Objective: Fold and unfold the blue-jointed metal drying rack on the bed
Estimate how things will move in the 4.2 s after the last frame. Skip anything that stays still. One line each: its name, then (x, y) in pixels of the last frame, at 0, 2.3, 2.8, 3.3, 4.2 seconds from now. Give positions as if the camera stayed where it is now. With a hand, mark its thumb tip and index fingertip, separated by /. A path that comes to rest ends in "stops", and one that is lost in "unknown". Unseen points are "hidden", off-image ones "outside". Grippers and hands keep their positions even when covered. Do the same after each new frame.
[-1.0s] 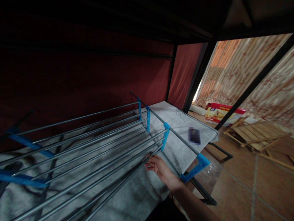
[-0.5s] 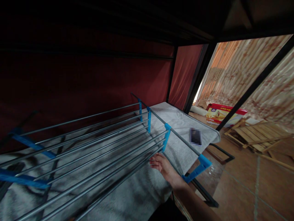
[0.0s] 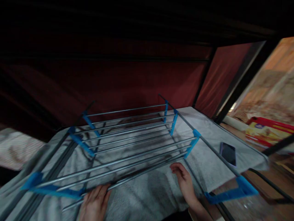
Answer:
metal rack with blue joints: (133, 150) (133, 150) (133, 150) (133, 150) (144, 148)
gray metal rod: (126, 180) (134, 179) (134, 178) (133, 178) (143, 175)
right hand: (175, 169)/(172, 168) (160, 169)/(155, 168) (160, 168)/(155, 167) (157, 173)/(150, 169) (156, 171)/(153, 167)

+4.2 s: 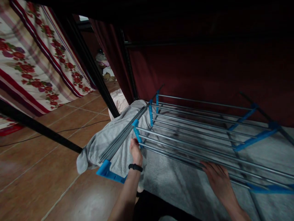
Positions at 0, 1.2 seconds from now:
left hand: (132, 138)/(139, 140) (133, 131)/(139, 139)
right hand: (204, 170)/(200, 164) (150, 149)/(144, 143)

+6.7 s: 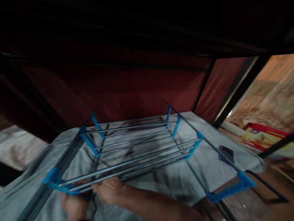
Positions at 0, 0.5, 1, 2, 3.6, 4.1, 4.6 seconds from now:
metal rack with blue joints: (136, 153) (140, 150) (138, 153) (139, 157) (141, 152) (143, 149) (143, 146)
right hand: (95, 195)/(96, 190) (101, 189)/(104, 186) (103, 192)/(102, 186) (109, 171)/(103, 167) (104, 171)/(106, 168) (115, 165)/(111, 162) (139, 160)/(132, 148)

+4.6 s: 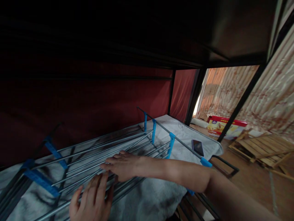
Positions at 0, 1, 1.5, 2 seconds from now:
left hand: (106, 191)/(115, 177) (113, 176)/(121, 167) (109, 180)/(119, 169) (107, 180)/(120, 168)
right hand: (110, 183)/(101, 171) (167, 133)/(164, 135) unknown

